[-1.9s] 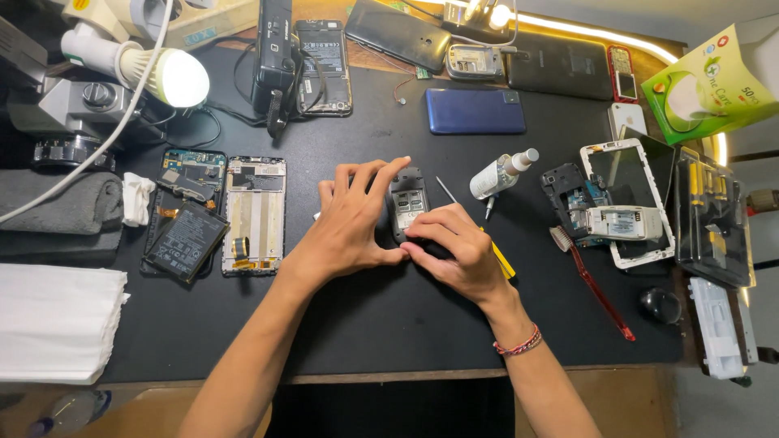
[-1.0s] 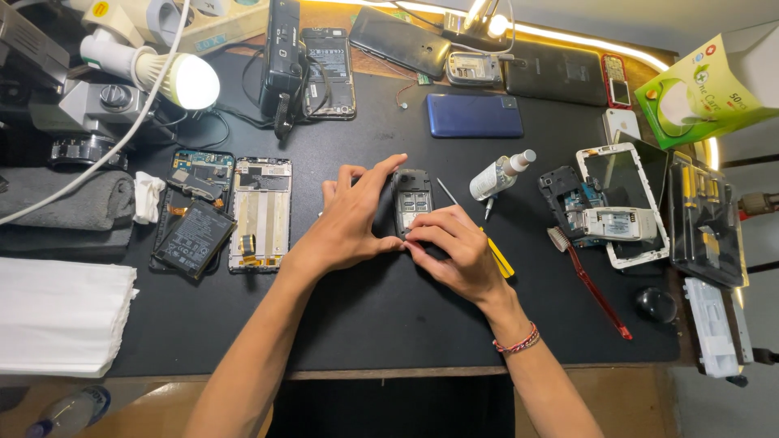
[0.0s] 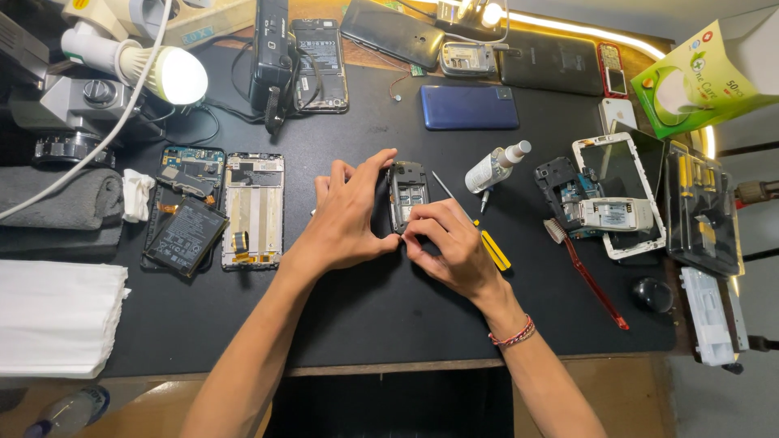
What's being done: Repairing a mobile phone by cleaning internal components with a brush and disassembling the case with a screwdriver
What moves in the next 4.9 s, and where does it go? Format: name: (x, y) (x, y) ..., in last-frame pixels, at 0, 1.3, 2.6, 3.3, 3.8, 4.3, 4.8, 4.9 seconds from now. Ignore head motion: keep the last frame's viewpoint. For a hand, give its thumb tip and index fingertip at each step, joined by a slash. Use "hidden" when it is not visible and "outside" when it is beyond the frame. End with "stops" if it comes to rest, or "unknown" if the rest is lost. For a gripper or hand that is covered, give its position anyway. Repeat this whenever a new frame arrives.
small phone body with circuit board: (410, 198) (409, 200) (402, 180) (399, 181) (393, 177) stops
dark grey phone housing frame: (409, 179) (408, 181) (400, 171) (396, 172) (390, 167) stops
yellow-handled screwdriver: (484, 237) (484, 237) (473, 225) (468, 220) (468, 225) (469, 222) (465, 227) (470, 220)
left hand: (390, 243)/(392, 154) (398, 245)/(390, 182) (414, 212)/(380, 152) (411, 215)/(384, 169) (400, 209)/(379, 188) (396, 206)/(378, 188) stops
right hand: (406, 232)/(408, 235) (406, 236)/(406, 229) (465, 219)/(453, 222) (465, 217)/(451, 218) (456, 211)/(438, 221) (458, 207)/(439, 220) (451, 213)/(429, 219) (455, 206)/(439, 213)

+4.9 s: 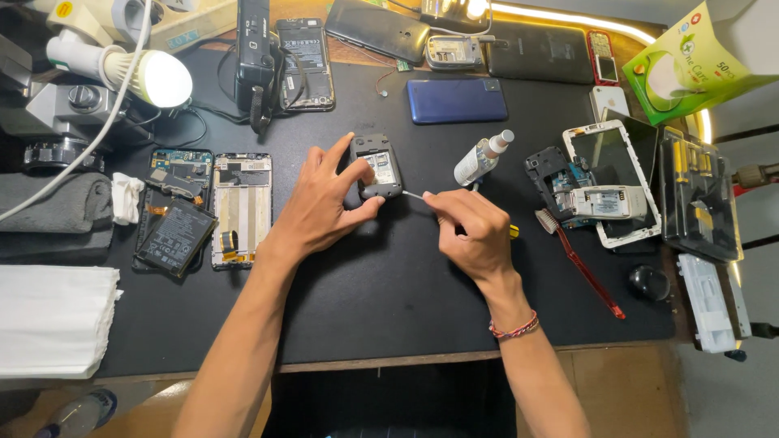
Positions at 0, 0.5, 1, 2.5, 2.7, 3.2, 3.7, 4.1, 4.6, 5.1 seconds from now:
small phone body with circuit board: (377, 167) (381, 170) (383, 178) (393, 165) (392, 165) (390, 161) stops
dark grey phone housing frame: (375, 157) (380, 159) (382, 166) (396, 153) (394, 153) (393, 149) (392, 148) (391, 148) (390, 147) (385, 146)
left hand: (382, 198)/(365, 182) (384, 203)/(365, 190) (383, 209)/(373, 193) (378, 195)/(379, 192) (391, 204)/(391, 187) (391, 188)/(387, 181) (391, 191)/(384, 182) (396, 191)/(387, 180) (403, 181)/(391, 174) (404, 185)/(391, 176)
right hand: (441, 198)/(424, 205) (442, 199)/(424, 203) (445, 198)/(427, 212) (426, 202)/(425, 188) (430, 197)/(426, 190) (436, 199)/(423, 201) (440, 200)/(424, 206) (438, 200)/(425, 206) (439, 198)/(421, 201) (434, 199)/(416, 201)

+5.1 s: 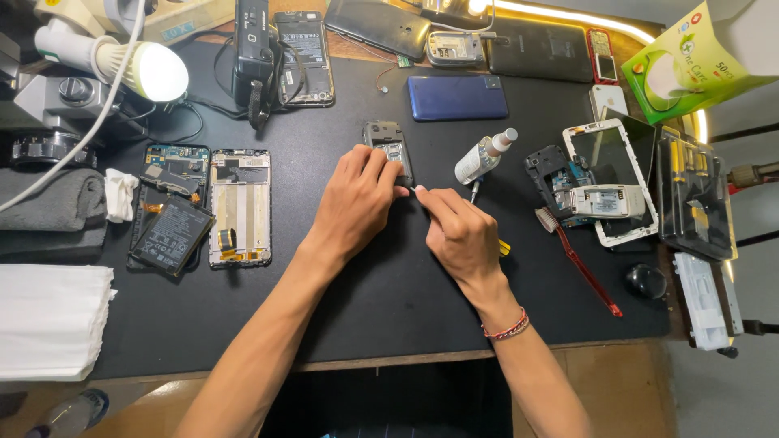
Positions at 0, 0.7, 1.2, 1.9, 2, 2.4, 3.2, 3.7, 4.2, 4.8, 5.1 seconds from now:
small phone body with circuit board: (389, 155) (391, 156) (405, 177) (404, 168) stops
dark grey phone housing frame: (387, 142) (388, 144) (406, 164) (396, 157) (397, 155) (370, 144) (361, 155) (359, 171) stops
yellow-handled screwdriver: (458, 218) (458, 214) (474, 210) (447, 187) stops
red toothbrush: (578, 263) (578, 263) (578, 263) (578, 263) (578, 263) (578, 263) (578, 263) (578, 263) (563, 256) (561, 256) (528, 243)
left hand: (406, 182)/(393, 173) (401, 185)/(393, 173) (411, 196)/(405, 183) (402, 210)/(398, 185) (404, 207)/(398, 182) (379, 180)/(367, 172) (391, 200)/(391, 203) (505, 243)/(516, 240) (572, 256)/(579, 252) (569, 254)/(569, 248) (511, 239)/(528, 231)
right hand: (436, 197)/(418, 199) (428, 194)/(415, 196) (447, 184)/(436, 180) (426, 202)/(420, 188) (418, 206)/(418, 185) (404, 208)/(408, 195) (412, 207)/(415, 195) (526, 230)/(532, 217) (581, 256)/(594, 246) (575, 254)/(583, 251) (539, 240)/(543, 239)

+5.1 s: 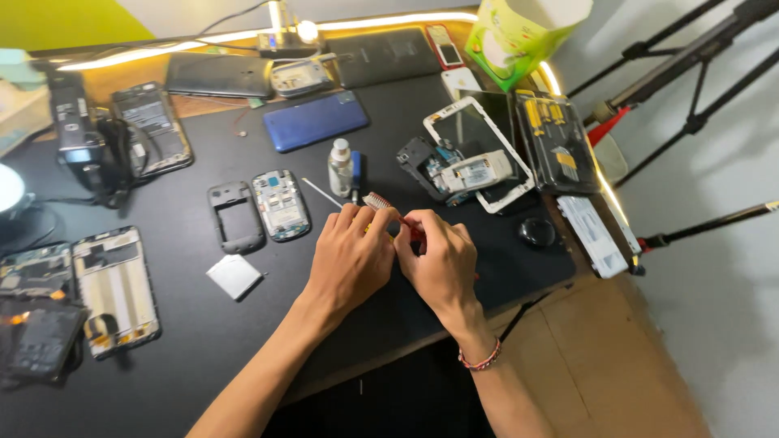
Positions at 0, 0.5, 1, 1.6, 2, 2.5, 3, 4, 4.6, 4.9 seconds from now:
red toothbrush: (413, 231) (335, 238) (330, 241) (329, 241) (329, 241) (329, 241) (329, 241) (323, 229) (321, 232) (316, 238)
small spray bottle: (341, 168) (341, 168) (341, 168) (341, 168) (339, 169) (316, 216) (302, 226) (258, 231) (261, 220) (257, 222)
left hand: (382, 234)/(392, 223) (294, 231)/(301, 213) (289, 237)/(298, 217) (294, 239)/(304, 228) (297, 238)/(306, 232) (270, 224)/(280, 214) (275, 219)/(279, 207) (233, 209)/(243, 171) (266, 225)/(252, 177) (259, 223)/(245, 181)
right hand: (405, 227)/(406, 225) (302, 233)/(295, 227) (305, 223)/(308, 226) (324, 182)/(347, 156) (326, 178)/(342, 150) (304, 222)/(297, 189) (282, 232)/(279, 194) (300, 226)/(296, 204) (297, 224)/(297, 200) (292, 232)/(291, 207)

